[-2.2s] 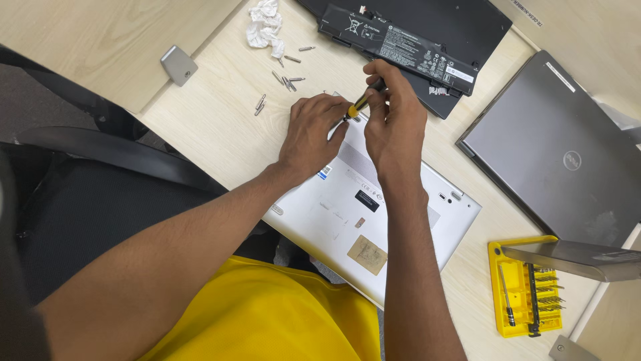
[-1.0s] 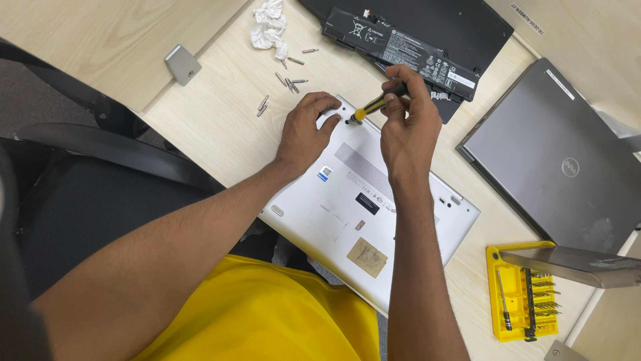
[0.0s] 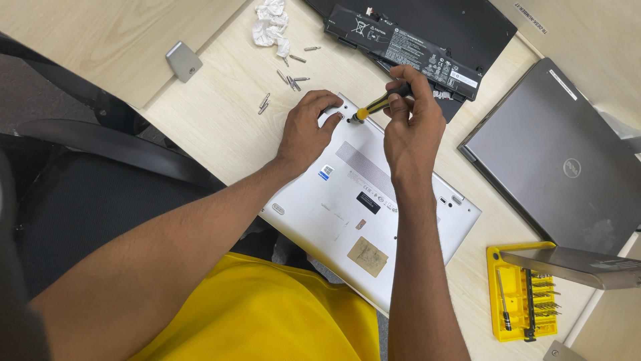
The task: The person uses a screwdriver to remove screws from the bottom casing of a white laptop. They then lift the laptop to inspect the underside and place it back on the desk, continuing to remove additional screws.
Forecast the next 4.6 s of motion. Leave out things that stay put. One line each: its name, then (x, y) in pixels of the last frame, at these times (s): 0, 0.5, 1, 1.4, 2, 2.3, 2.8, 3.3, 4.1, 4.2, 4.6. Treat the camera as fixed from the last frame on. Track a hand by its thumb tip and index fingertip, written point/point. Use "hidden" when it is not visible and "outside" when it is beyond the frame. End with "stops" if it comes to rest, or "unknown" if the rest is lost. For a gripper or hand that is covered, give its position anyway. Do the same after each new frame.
yellow and black screwdriver: (379, 103) (367, 103) (363, 104) (362, 107) (362, 107) (359, 109) (361, 109) (363, 108) (377, 107) stops
thin black tweezers: hidden hidden hidden hidden hidden hidden hidden (334, 119) (322, 113) stops
left hand: (337, 119)/(338, 106) (341, 124)/(343, 107) (347, 127)/(343, 119) (349, 128)/(351, 118) (350, 129)/(345, 121) (350, 129)/(350, 110) (350, 133)/(345, 122) (348, 129)/(344, 125) (333, 114)/(340, 110) stops
right hand: (393, 98)/(389, 73) (375, 98)/(369, 79) (354, 98)/(360, 77) (361, 95)/(359, 80) (365, 103)/(358, 82) (363, 105)/(355, 90) (360, 105)/(358, 91) (359, 103)/(362, 70) (385, 107)/(395, 87) (382, 106)/(392, 86) (382, 106)/(389, 83)

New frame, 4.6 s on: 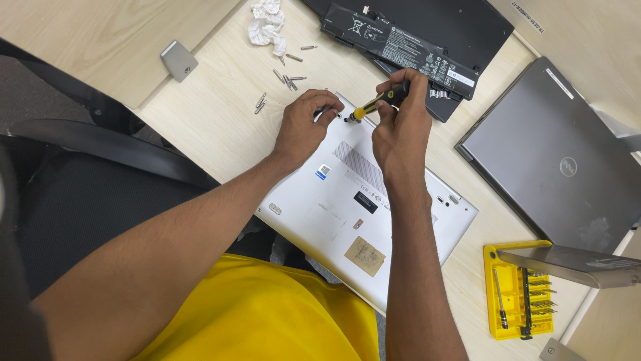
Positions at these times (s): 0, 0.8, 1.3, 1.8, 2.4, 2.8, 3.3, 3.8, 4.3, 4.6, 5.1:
yellow and black screwdriver: (376, 103) (367, 102) (375, 101) (375, 101) (375, 102) (370, 103) (366, 107) (361, 110) (363, 107) (358, 103) (368, 103)
left hand: (333, 113)/(340, 109) (336, 115)/(340, 110) (323, 112)/(341, 105) (325, 113)/(341, 106) (324, 113)/(341, 107) (341, 125)/(353, 102) (351, 128)/(354, 118) (350, 131)/(349, 117) (350, 130)/(347, 124) (349, 124)/(354, 116) (352, 127)/(354, 113)
right hand: (383, 104)/(391, 80) (372, 103)/(378, 86) (372, 90)/(396, 85) (375, 93)/(395, 86) (373, 95)/(393, 87) (365, 102)/(383, 87) (372, 101)/(388, 84) (358, 105)/(377, 90) (356, 98)/(376, 87) (356, 98)/(367, 86) (374, 96)/(384, 87)

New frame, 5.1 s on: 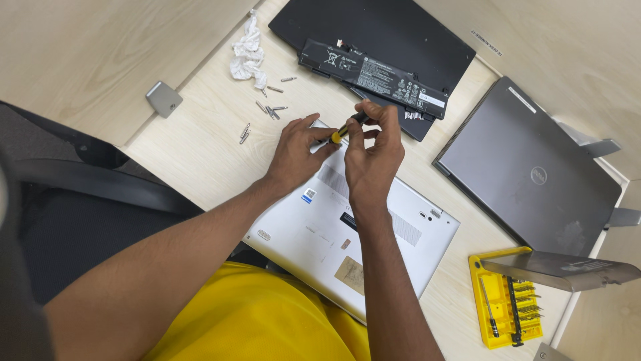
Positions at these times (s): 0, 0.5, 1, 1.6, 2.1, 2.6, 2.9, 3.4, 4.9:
yellow and black screwdriver: (347, 127) (362, 129) (362, 130) (353, 127) (344, 129) (344, 133) (342, 136) (339, 138) (377, 132)
left hand: (334, 148)/(335, 135) (313, 141)/(331, 128) (307, 140)/(330, 128) (307, 141)/(328, 128) (336, 151)/(335, 140) (338, 146)/(339, 140) (345, 154)/(329, 141) (342, 151)/(327, 143) (333, 136)/(337, 131)
right hand: (352, 120)/(360, 112) (372, 118)/(384, 121) (375, 123)/(383, 121) (363, 118)/(369, 115) (344, 122)/(354, 114) (344, 124)/(353, 119) (344, 126)/(353, 122) (338, 129)/(348, 127) (404, 134)/(424, 127)

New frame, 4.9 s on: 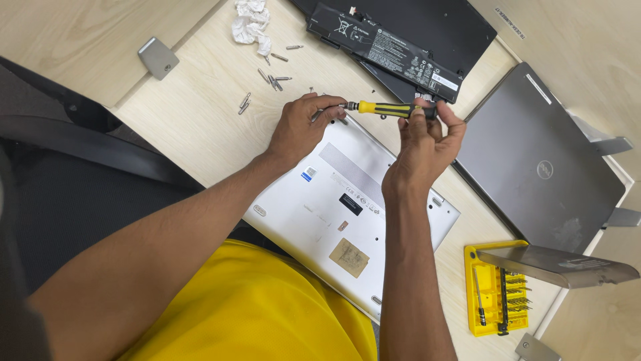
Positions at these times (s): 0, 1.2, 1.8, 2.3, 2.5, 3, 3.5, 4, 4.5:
yellow and black screwdriver: (389, 108) (335, 177) (293, 214) (274, 204) (270, 208) (281, 208) (283, 209) (268, 211) (264, 211)
thin black tweezers: (317, 115) (249, 176) (224, 218) (224, 214) (223, 216) (229, 225) (231, 222) (223, 214) (224, 216)
left hand: (341, 109)/(346, 104) (256, 183)/(267, 164) (235, 221)/(248, 196) (235, 218)/(245, 189) (235, 219)/(246, 190) (245, 224)/(245, 208) (242, 224)/(240, 212) (241, 216)/(239, 198) (243, 219)/(241, 200)
right hand: (418, 112)/(439, 107) (362, 176)/(384, 165) (317, 211)/(335, 195) (292, 199)/(307, 178) (282, 198)/(298, 179) (296, 203)/(313, 184) (304, 205)/(319, 186) (281, 203)/(299, 185) (275, 205)/(289, 185)

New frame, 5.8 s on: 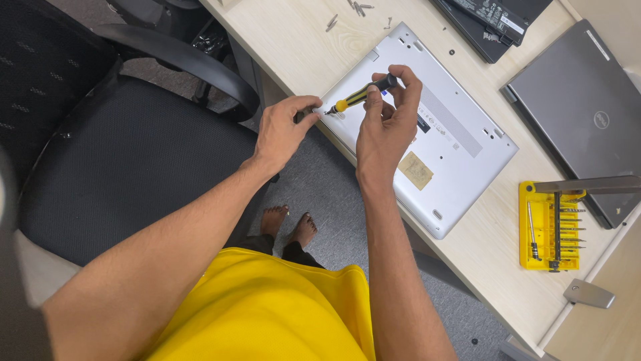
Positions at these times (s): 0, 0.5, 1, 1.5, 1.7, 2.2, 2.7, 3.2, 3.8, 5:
thin black tweezers: (302, 113) (302, 117) (303, 117) (304, 117) (303, 118) (304, 118) (309, 121) (287, 108) (286, 109) hidden
right hand: (372, 87)/(392, 69) (371, 86)/(387, 67) (368, 87)/(385, 68) (369, 86)/(385, 66) (368, 86)/(384, 66) (366, 87)/(381, 67) (367, 89)/(383, 68) (374, 88)/(392, 69) (380, 86)/(400, 66) (390, 92)/(410, 73)

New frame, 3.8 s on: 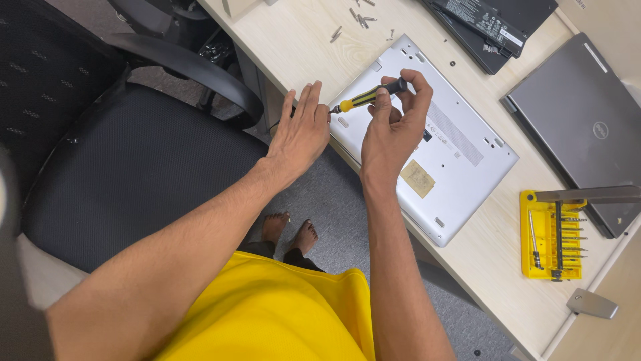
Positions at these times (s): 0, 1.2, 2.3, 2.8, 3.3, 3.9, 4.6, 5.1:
yellow and black screwdriver: (366, 97) (373, 102) (379, 128) (373, 110) (361, 94) (358, 93) (355, 95) (338, 88)
thin black tweezers: (289, 113) hidden hidden hidden (303, 114) (303, 115) (302, 117) hidden
left hand: (320, 121)/(319, 116) (314, 121)/(319, 103) (326, 127)/(330, 101) (320, 118)/(321, 110) (318, 116)/(319, 106) (320, 117)/(321, 108) (319, 118)/(320, 109) (334, 111)/(335, 92)
right hand: (382, 91)/(402, 72) (392, 98)/(411, 79) (402, 129)/(421, 127) (397, 107)/(417, 98) (376, 89)/(393, 70) (372, 87)/(388, 65) (368, 90)/(383, 68) (338, 82)/(346, 63)

